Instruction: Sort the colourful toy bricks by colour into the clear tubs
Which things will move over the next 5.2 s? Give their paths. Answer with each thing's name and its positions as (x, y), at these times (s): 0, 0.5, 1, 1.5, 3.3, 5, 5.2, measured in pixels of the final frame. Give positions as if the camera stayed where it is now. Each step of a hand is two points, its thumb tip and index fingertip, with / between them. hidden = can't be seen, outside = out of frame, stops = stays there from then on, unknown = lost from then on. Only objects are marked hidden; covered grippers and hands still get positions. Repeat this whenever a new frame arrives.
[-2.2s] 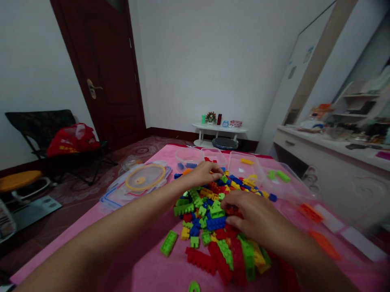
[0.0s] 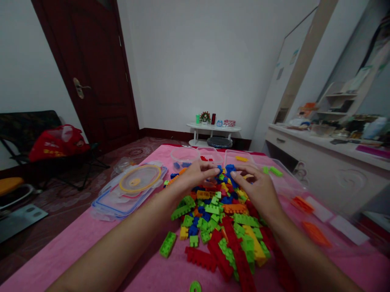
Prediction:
bunch of blue bricks: (219, 171) (215, 179) (199, 171) (186, 165) stops
bunch of small red bricks: hidden hidden hidden hidden (213, 179) (216, 179) (219, 185)
right hand: (233, 173)/(231, 169) (226, 180)/(224, 171) (229, 182)/(225, 181) (229, 194)/(224, 184) (231, 182)/(228, 179) (227, 179)/(228, 170) (226, 181)/(225, 168)

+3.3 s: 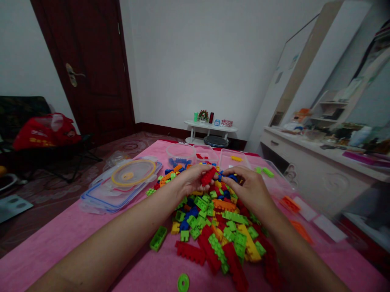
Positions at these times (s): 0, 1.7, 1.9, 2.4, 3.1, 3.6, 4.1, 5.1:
bunch of small red bricks: (208, 176) (210, 176) (212, 182) (213, 171) (206, 151) (203, 154) stops
bunch of yellow bricks: hidden hidden hidden hidden hidden hidden (241, 192) (237, 184)
left hand: (213, 167)/(217, 172) (219, 160)/(220, 171) (223, 165)/(222, 174) (228, 174)/(225, 171) (217, 137)/(212, 137) (245, 208)/(250, 205) (198, 188)/(204, 185) (214, 166)/(216, 167)
right hand: (224, 179)/(222, 177) (221, 177)/(222, 168) (220, 179)/(220, 166) (226, 174)/(227, 171) (250, 160)/(248, 158) (249, 185)/(239, 173) (249, 194)/(244, 191) (241, 188)/(238, 185)

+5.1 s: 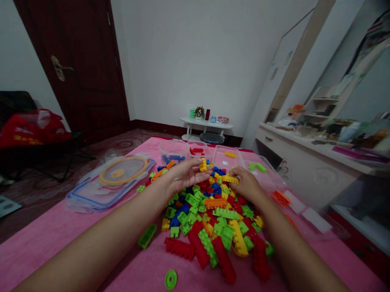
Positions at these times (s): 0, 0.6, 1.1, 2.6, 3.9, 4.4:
bunch of yellow bricks: (230, 179) (225, 164) (219, 163) (221, 156) (224, 153) (224, 153)
bunch of green bricks: hidden hidden hidden hidden (194, 191) (191, 162)
right hand: (233, 183)/(231, 180) (224, 170)/(222, 160) (227, 164)/(227, 159) (224, 151)/(228, 148) (199, 196)/(194, 181) (209, 171)/(208, 170)

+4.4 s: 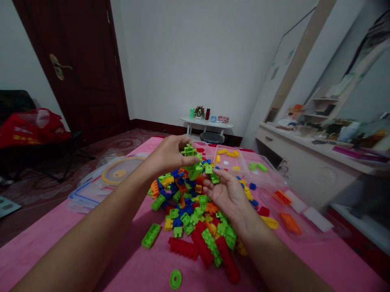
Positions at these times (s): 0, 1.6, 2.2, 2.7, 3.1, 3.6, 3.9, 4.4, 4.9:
bunch of green bricks: (196, 162) (255, 168) (259, 170) stops
bunch of long red bricks: hidden (228, 258) (228, 258) (242, 237) (210, 166) (200, 171) (200, 144) (200, 147) (200, 151)
left hand: (198, 159)/(195, 154) (209, 177)/(210, 170) (218, 197)/(224, 190) (233, 225)/(231, 217) (208, 158)/(212, 166) (200, 156)/(209, 163) (200, 134)/(203, 137) (213, 157)/(215, 157) (178, 191)/(183, 181)
right hand: (213, 171)/(212, 171) (252, 159)/(255, 156) (265, 253)/(263, 243) (260, 256)/(258, 243) (215, 154)/(218, 164) (231, 154)/(229, 152) (251, 148)/(247, 147) (224, 170)/(219, 170) (218, 190)/(218, 183)

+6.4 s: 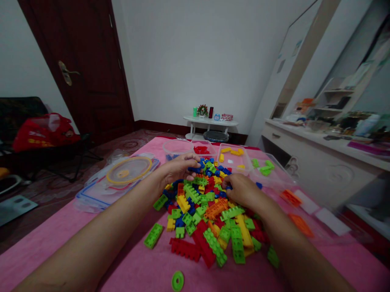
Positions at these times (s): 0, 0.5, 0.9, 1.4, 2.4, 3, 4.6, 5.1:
bunch of small blue bricks: (195, 169) (194, 167) (201, 164) (222, 176) (211, 186) (172, 157) stops
left hand: (203, 167)/(201, 161) (201, 161)/(204, 161) (206, 161)/(205, 157) (226, 180)/(234, 168) (207, 171)/(215, 172) (183, 137)/(182, 133) (191, 204)/(200, 197) (189, 182)/(194, 179)
right hand: (231, 191)/(225, 190) (226, 195)/(221, 191) (221, 165)/(223, 167) (220, 169)/(216, 169) (242, 152)/(220, 157) (270, 140)/(246, 146) unknown

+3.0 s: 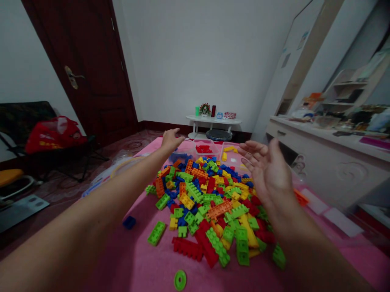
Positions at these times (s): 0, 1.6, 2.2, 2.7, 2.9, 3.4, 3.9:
bunch of small green bricks: hidden hidden (193, 172) (219, 165) (209, 169) (212, 163) (272, 144)
left hand: (185, 136)/(184, 131) (193, 202)/(203, 196) (191, 181)/(196, 177) (209, 153)/(207, 149) (211, 147)/(212, 145) (212, 147)/(218, 146) (207, 153)/(209, 153)

